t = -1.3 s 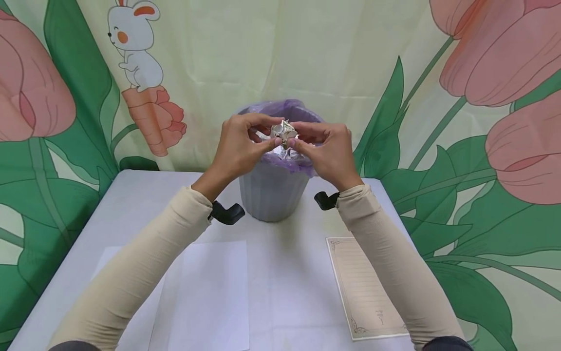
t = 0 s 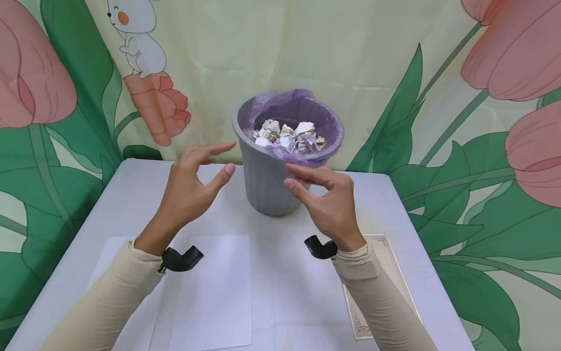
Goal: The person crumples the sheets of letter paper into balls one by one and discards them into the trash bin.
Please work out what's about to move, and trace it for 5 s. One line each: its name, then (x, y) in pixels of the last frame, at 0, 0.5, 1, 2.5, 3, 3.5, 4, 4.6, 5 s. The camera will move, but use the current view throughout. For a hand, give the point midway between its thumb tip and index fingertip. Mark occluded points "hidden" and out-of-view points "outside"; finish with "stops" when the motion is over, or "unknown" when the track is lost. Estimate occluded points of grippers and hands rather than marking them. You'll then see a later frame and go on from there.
white letter paper with green pattern: (212, 291) (212, 291) (212, 291) (217, 291) (218, 288) (223, 280) (236, 273) (242, 282) (242, 282)
left hand: (235, 155) (221, 216) (207, 256) (193, 267) (200, 272) (201, 261) (221, 270) (237, 280) (242, 279)
right hand: (289, 175) (262, 230) (248, 259) (245, 275) (248, 273) (251, 284) (260, 271) (261, 258) (254, 261)

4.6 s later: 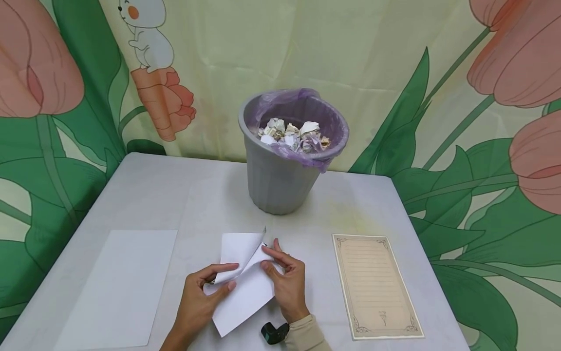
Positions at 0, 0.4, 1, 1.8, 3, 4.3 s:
left hand: (239, 277) (243, 276) (237, 263) (244, 268) (246, 257) (250, 256)
right hand: (263, 256) (256, 258) (263, 256) (261, 251) (250, 266) (253, 265)

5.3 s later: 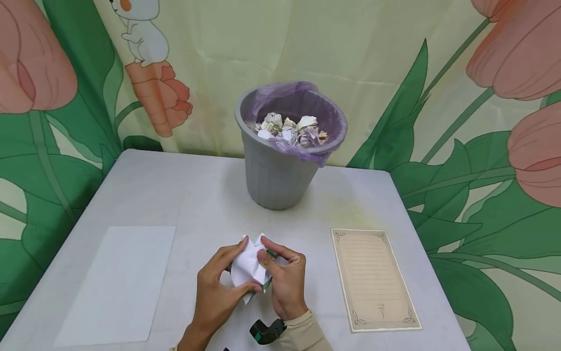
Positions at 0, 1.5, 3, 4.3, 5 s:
white letter paper with green pattern: (249, 266) (251, 274) (247, 262) (253, 268) (258, 256)
right hand: (262, 245) (254, 259) (256, 250) (257, 265) (261, 252)

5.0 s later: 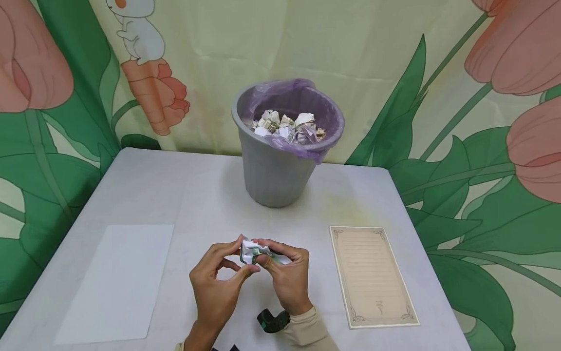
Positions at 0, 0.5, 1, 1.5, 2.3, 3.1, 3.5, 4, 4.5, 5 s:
white letter paper with green pattern: (255, 253) (253, 255) (256, 254) (246, 255) (247, 253) (242, 251) (247, 266) (246, 262) (246, 254) (249, 251)
right hand: (259, 250) (252, 256) (253, 253) (250, 249) (254, 255) (250, 249) (256, 261) (246, 262) (245, 255) (252, 243)

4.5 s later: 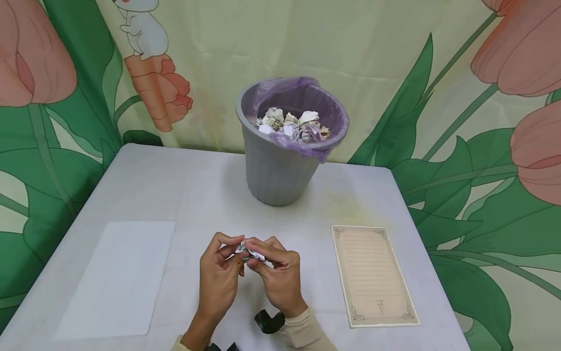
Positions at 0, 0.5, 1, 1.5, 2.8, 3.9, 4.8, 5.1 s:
left hand: (247, 248) (258, 252) (254, 255) (253, 256) (249, 250) (249, 250) (256, 254) (258, 257)
right hand: (248, 253) (255, 241) (258, 248) (254, 252) (244, 248) (248, 241) (251, 245) (256, 241)

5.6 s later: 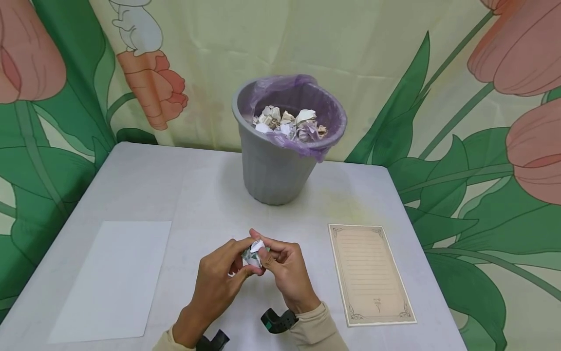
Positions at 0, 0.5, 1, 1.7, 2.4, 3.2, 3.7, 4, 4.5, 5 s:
white letter paper with green pattern: (253, 254) (254, 254) (249, 257) (245, 257) (246, 256) (240, 256) (244, 264) (246, 264) (252, 256) (246, 258)
right hand: (255, 241) (253, 242) (248, 246) (246, 245) (250, 248) (249, 247) (249, 253) (247, 257) (249, 249) (247, 251)

